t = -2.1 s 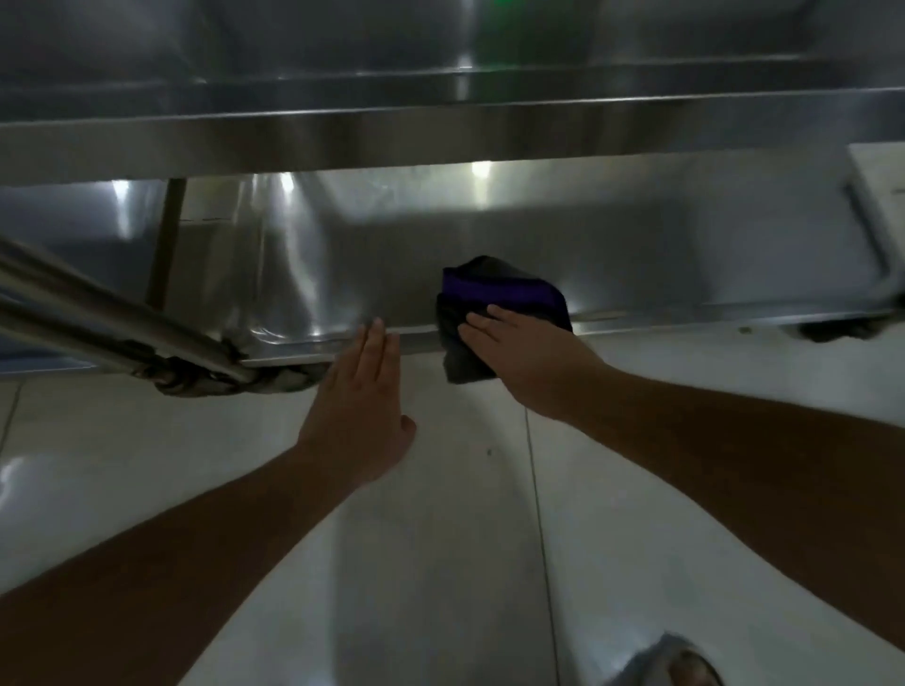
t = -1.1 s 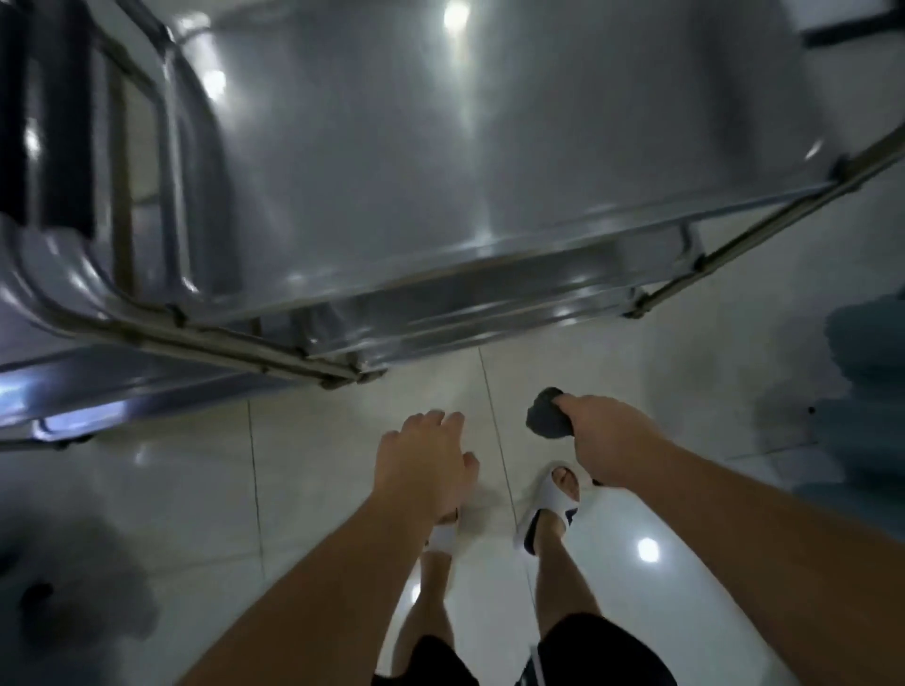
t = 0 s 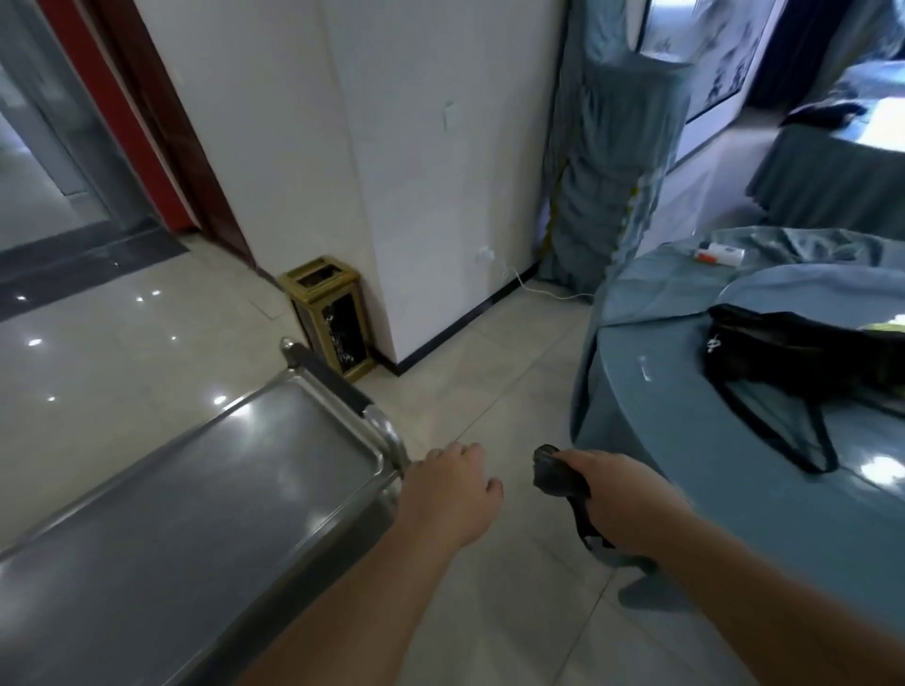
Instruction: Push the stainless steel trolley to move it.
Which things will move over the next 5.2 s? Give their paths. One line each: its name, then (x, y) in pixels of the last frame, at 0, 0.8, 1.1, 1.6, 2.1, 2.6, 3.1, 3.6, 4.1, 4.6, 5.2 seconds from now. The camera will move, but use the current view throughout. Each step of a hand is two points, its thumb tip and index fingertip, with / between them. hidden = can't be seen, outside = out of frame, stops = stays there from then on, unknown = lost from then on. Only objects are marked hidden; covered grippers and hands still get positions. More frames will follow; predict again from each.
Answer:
dark grey and purple cloth: (561, 478) (518, 300) (469, 268) (377, 235) (266, 247) (172, 266) (112, 332) (96, 382) (139, 388) (200, 389) (234, 472)
left hand: (495, 472)/(476, 456) (482, 288)/(472, 291) (435, 264)/(425, 270) (359, 244)/(345, 254) (262, 273)/(251, 288) (166, 285)/(156, 301) (138, 335)/(143, 354) (135, 380)/(146, 392) (173, 362)/(193, 371) (223, 363)/(239, 370) (262, 436)/(276, 442)
right hand: (587, 490)/(552, 457) (534, 304)/(520, 296) (479, 267)/(467, 265) (393, 235)/(371, 234) (277, 242)/(261, 247) (180, 256)/(170, 268) (111, 322)/(110, 337) (86, 374)/(98, 386) (113, 390)/(144, 393) (178, 388)/(206, 396) (219, 476)/(237, 474)

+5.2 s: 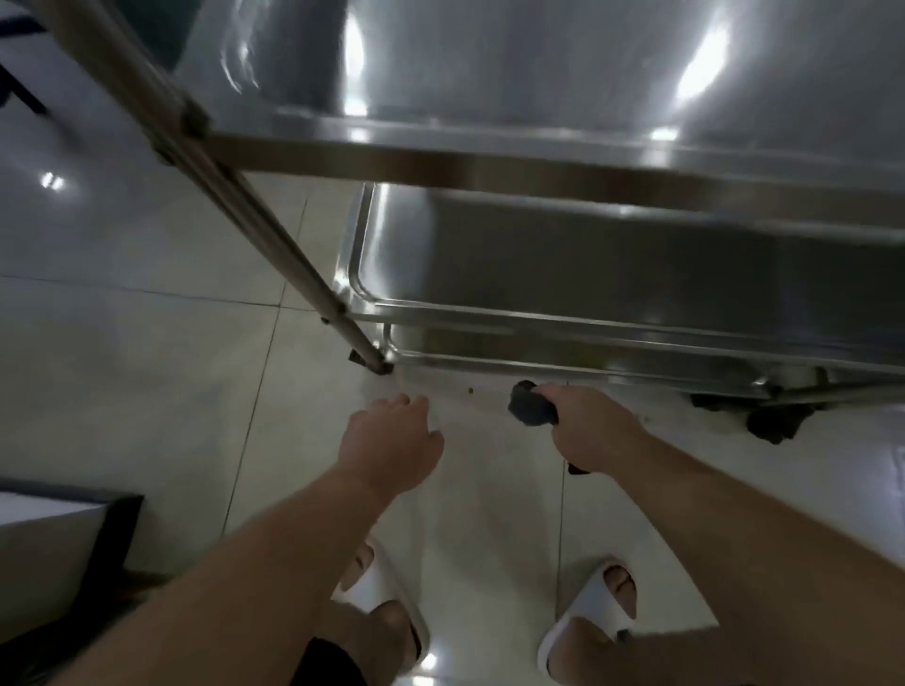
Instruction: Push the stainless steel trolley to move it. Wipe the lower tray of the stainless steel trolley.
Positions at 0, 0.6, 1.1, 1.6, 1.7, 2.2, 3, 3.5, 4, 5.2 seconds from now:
dark grey and purple cloth: (533, 406) (518, 366) (470, 315) (398, 327) (400, 328) (514, 315) (411, 278) (421, 255) (404, 327) (592, 363)
left hand: (436, 427)/(423, 407) (459, 372)/(447, 357) (418, 370)/(413, 351) (367, 368)/(358, 369) (375, 357)/(359, 342) (376, 340)/(370, 348) (374, 339)/(369, 349) (375, 343)/(371, 351) (378, 344)/(373, 351) (511, 398)/(518, 365)
right hand: (563, 420)/(530, 402) (528, 361)/(508, 354) (476, 308)/(471, 294) (385, 335)/(374, 322) (383, 331)/(373, 311) (491, 311)/(509, 293) (381, 283)/(391, 260) (387, 256)/(400, 235) (380, 344)/(378, 316) (577, 390)/(573, 359)

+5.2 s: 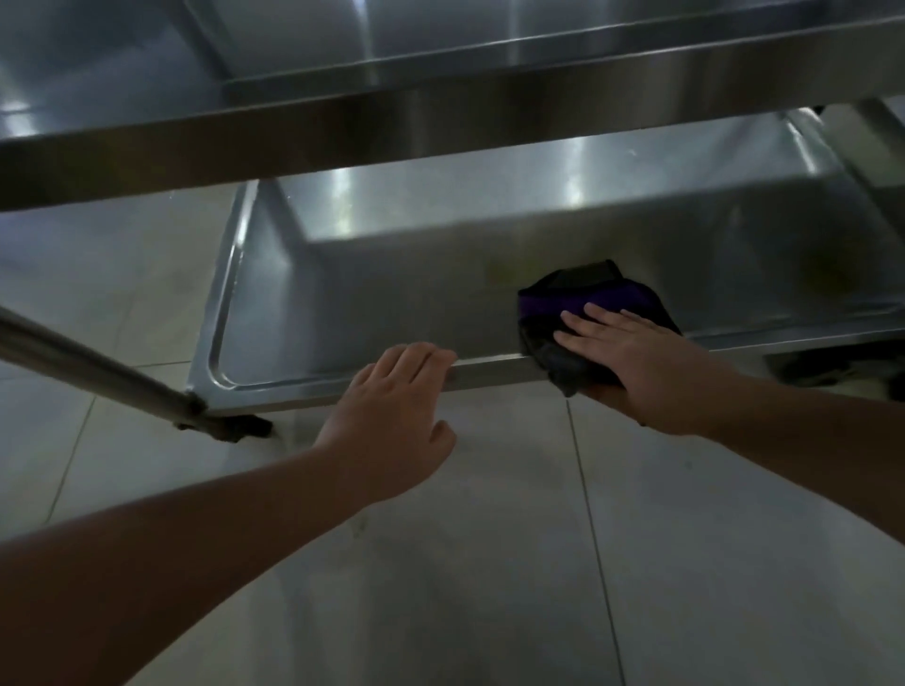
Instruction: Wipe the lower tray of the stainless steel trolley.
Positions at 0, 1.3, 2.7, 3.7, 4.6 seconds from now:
dark grey and purple cloth: (591, 322) (882, 265) (801, 233) (562, 238) (467, 255)
left hand: (449, 420)/(451, 354) (713, 419)/(722, 319) (620, 419)/(639, 337) (390, 348)/(343, 315) (388, 348)/(344, 313)
right hand: (576, 380)/(555, 327) (838, 253)/(847, 218) (736, 234)/(760, 202) (510, 245)/(534, 206) (425, 283)/(432, 236)

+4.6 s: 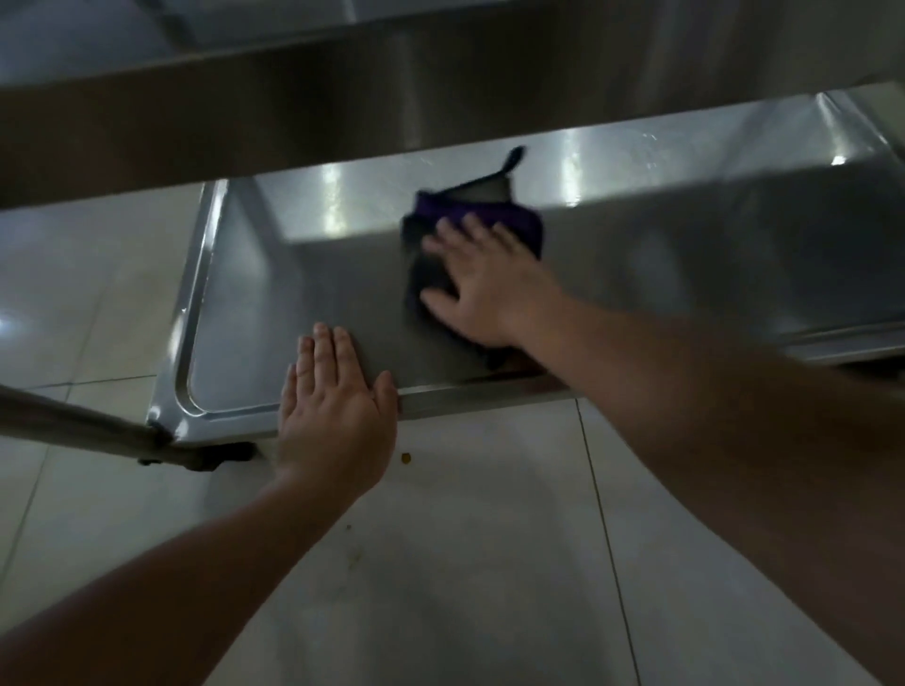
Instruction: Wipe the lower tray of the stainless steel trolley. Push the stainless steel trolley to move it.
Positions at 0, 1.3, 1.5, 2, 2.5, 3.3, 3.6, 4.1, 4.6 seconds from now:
dark grey and purple cloth: (471, 257) (423, 249) (317, 326) (382, 363) (507, 465) hidden hidden hidden hidden
left hand: (383, 367)/(333, 326) (258, 379)/(230, 338) (244, 374)/(228, 338) (283, 370)/(253, 318) (335, 583)/(327, 476) unknown
right hand: (423, 291)/(430, 235) (361, 260)/(402, 215) (272, 377)/(282, 307) (416, 406)/(351, 368) (549, 525)/(511, 479) unknown

